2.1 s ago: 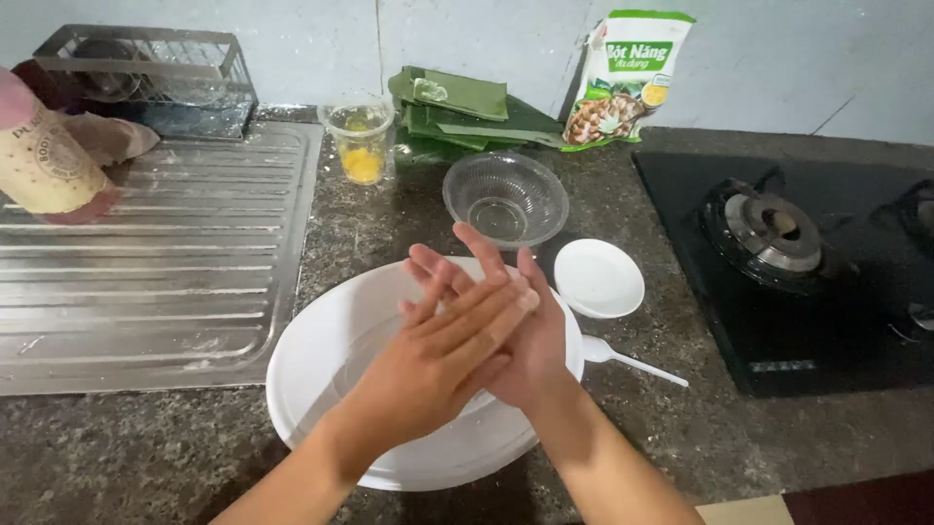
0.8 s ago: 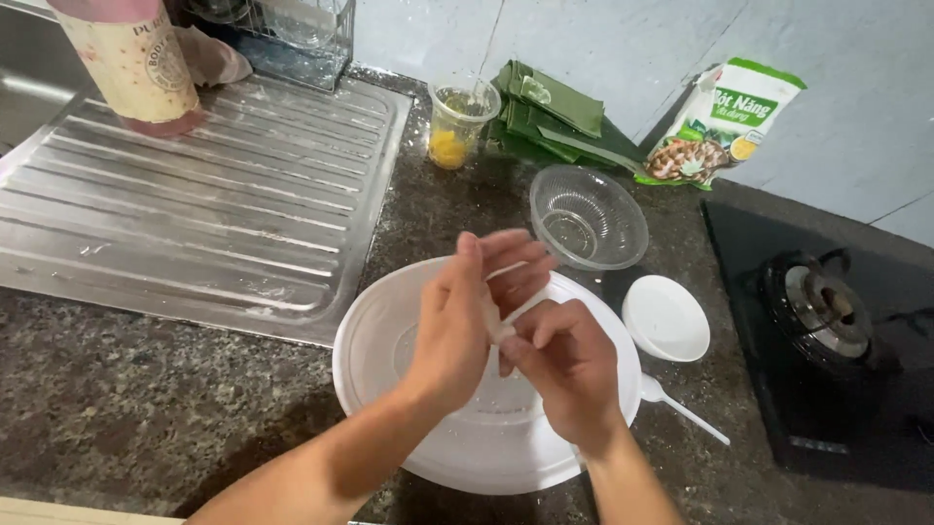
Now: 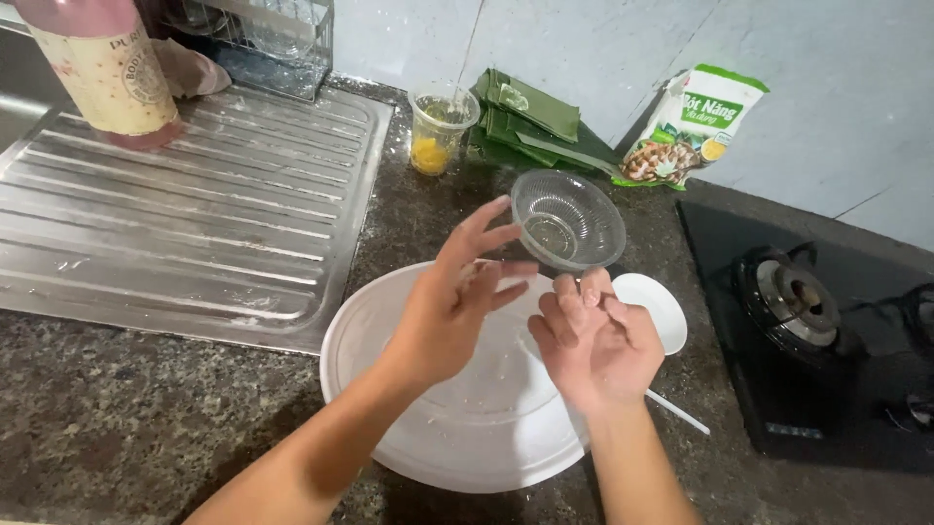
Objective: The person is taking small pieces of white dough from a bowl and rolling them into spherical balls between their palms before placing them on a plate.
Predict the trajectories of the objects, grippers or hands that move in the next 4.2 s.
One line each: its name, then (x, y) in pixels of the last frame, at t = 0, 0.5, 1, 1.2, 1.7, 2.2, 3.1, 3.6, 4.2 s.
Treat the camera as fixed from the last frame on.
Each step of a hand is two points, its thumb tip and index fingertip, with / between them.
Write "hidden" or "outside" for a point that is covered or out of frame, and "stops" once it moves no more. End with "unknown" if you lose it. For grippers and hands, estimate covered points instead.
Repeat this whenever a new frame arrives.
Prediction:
small white dough ball: (470, 277) (487, 313) (504, 348) (504, 344) (490, 318) (506, 338) (509, 345) (503, 338) (497, 329)
left hand: (493, 264)/(502, 205) (516, 296)/(543, 282) (553, 366)/(553, 352) (540, 360)/(543, 345) (522, 326)/(537, 332) (547, 352)/(567, 359) (557, 349)/(565, 347) (553, 337)/(571, 338) (543, 320)/(554, 335)
right hand: (607, 304)/(594, 311) (598, 329)/(590, 324) (550, 366)/(556, 363) (543, 364)/(545, 361) (626, 326)/(614, 327) (635, 349)/(641, 342) (577, 348)/(601, 333) (567, 332)/(601, 330) (554, 315)/(594, 327)

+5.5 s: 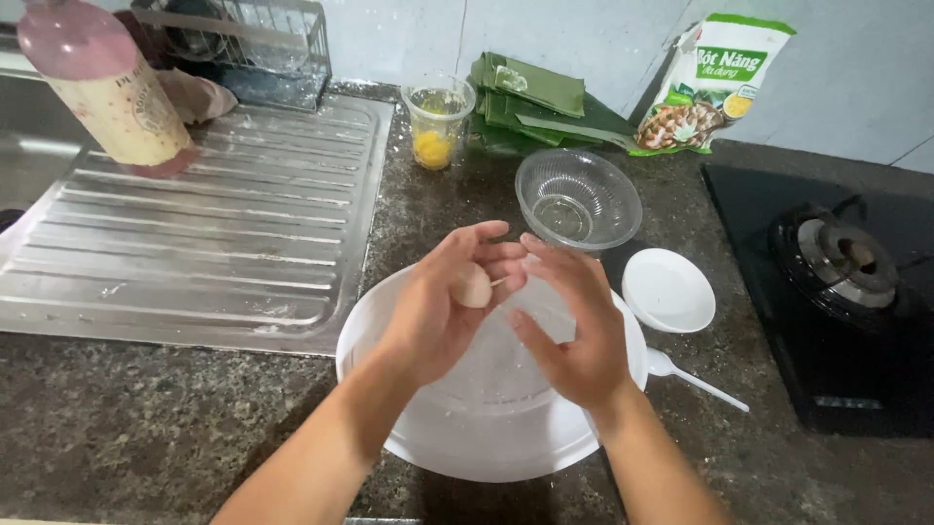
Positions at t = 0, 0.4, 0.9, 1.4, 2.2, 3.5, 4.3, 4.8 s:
small white dough ball: (470, 286) (491, 295) (499, 296) (507, 298) (502, 302) (559, 293) (551, 352) (547, 331)
left hand: (469, 234)/(506, 227) (479, 258)/(523, 224) (423, 215)/(466, 293) (459, 234)/(531, 217) (459, 255)/(518, 202) (565, 302)/(561, 278) (555, 355)/(573, 286) (568, 338)/(564, 276)
right hand: (513, 304)/(524, 267) (494, 316)/(500, 292) (539, 304)/(535, 291) (508, 315)/(509, 276) (504, 312)/(504, 278) (585, 284)/(543, 270) (571, 357)/(528, 343) (538, 304)/(509, 322)

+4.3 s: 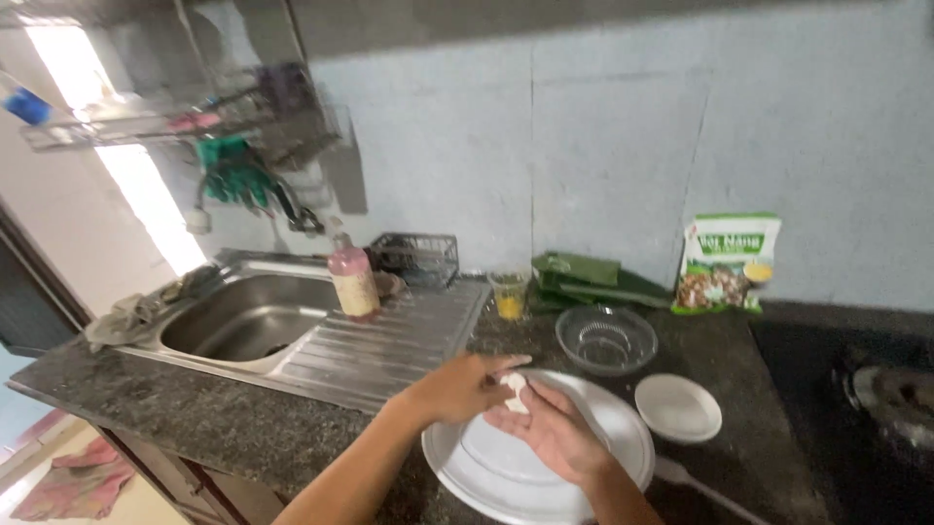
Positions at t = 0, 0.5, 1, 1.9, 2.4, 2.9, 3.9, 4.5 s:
small white dough ball: (515, 392) (519, 385) (546, 379) (569, 377) (576, 380) (574, 397) (570, 396) hidden
left hand: (515, 392)/(535, 361) (520, 381)/(532, 356) (506, 379)/(516, 381) (522, 373)/(524, 376) (508, 358)/(511, 381) (521, 367)/(534, 360) (519, 371)/(533, 357) (525, 376)/(538, 361)
right hand: (523, 393)/(500, 383) (515, 369)/(502, 382) (552, 366)/(543, 362) (587, 344)/(575, 391) (584, 372)/(574, 362) (572, 374)/(573, 387) (569, 380)/(566, 361) (607, 348)/(575, 392)

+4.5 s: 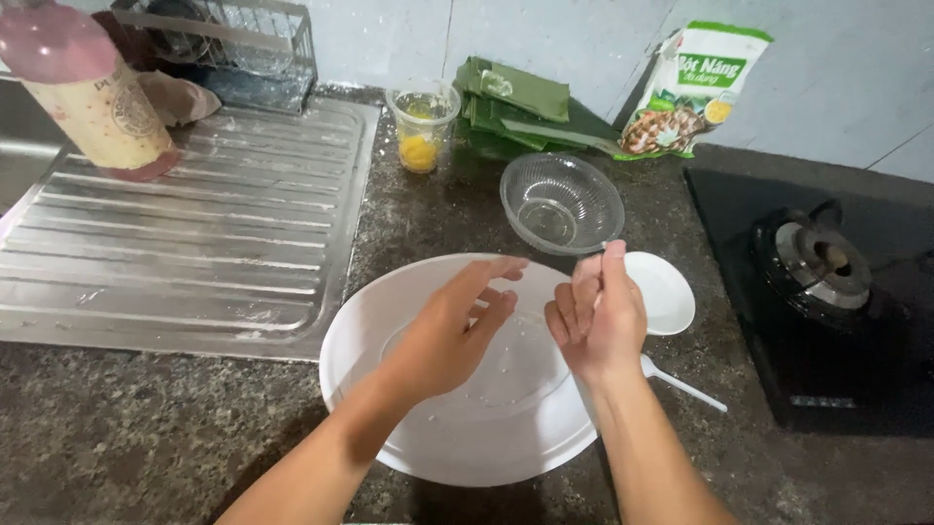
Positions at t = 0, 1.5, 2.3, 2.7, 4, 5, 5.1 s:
small white dough ball: hidden (455, 242) (495, 280) (515, 299) hidden (450, 306) (440, 308)
left hand: (512, 300)/(520, 268) (439, 239)/(461, 214) (475, 265)/(508, 238) (462, 275)/(505, 225) (463, 244)/(462, 327) (446, 238)/(486, 210) (424, 233)/(476, 208)
right hand: (626, 245)/(585, 316) (637, 246)/(591, 226) (505, 304)/(507, 247) (511, 305)/(505, 264) (627, 265)/(544, 241) (453, 346)/(458, 272) (455, 346)/(447, 284)

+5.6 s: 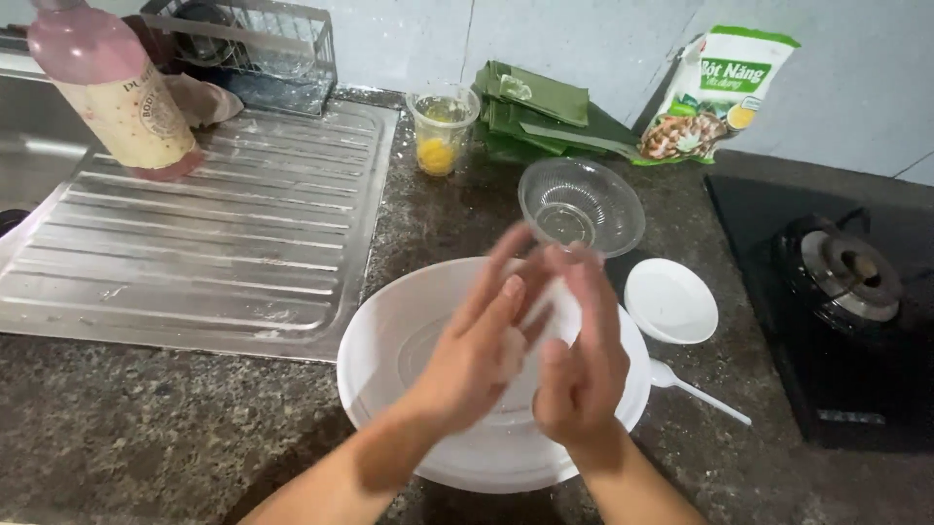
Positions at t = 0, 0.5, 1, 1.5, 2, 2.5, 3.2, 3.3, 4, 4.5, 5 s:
left hand: (518, 283)/(530, 225) (522, 321)/(541, 264) (449, 260)/(503, 230) (419, 268)/(483, 234) (440, 297)/(505, 239) (503, 301)/(537, 253) (526, 297)/(567, 283) (546, 302)/(578, 276) outside/(616, 349) outside/(506, 318) (473, 404)/(467, 232)
right hand: (557, 339)/(571, 262) (504, 423)/(488, 327) (607, 296)/(560, 304) (500, 363)/(465, 323) (514, 451)/(509, 312) (528, 454)/(538, 286) (625, 382)/(617, 249) (665, 385)/(645, 254) (811, 522)/(718, 347) outside/(565, 396) outside/(513, 382)

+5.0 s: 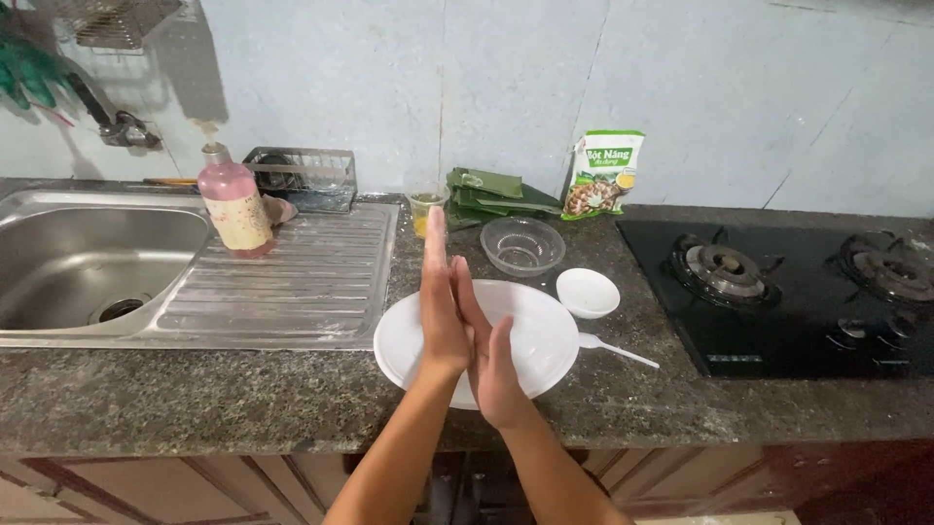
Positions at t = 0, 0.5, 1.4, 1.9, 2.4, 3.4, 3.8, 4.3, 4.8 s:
small white dough ball: hidden hidden hidden (475, 300) (507, 298) (482, 301) (478, 299) (472, 296) (466, 294)
left hand: (433, 243)/(431, 206) (473, 255)/(466, 210) (500, 280)/(518, 238) (464, 273)/(470, 263) (487, 266)/(495, 252) (466, 268)/(500, 268) (453, 245)/(457, 245) (411, 242)/(446, 270) (451, 243)/(478, 249)
right hand: (517, 322)/(458, 269) (530, 315)/(515, 258) (537, 258)/(529, 216) (524, 247)/(520, 230) (526, 253)/(509, 224) (490, 267)/(473, 288) (438, 297)/(435, 256) (463, 286)/(459, 265) (458, 314)/(453, 275)

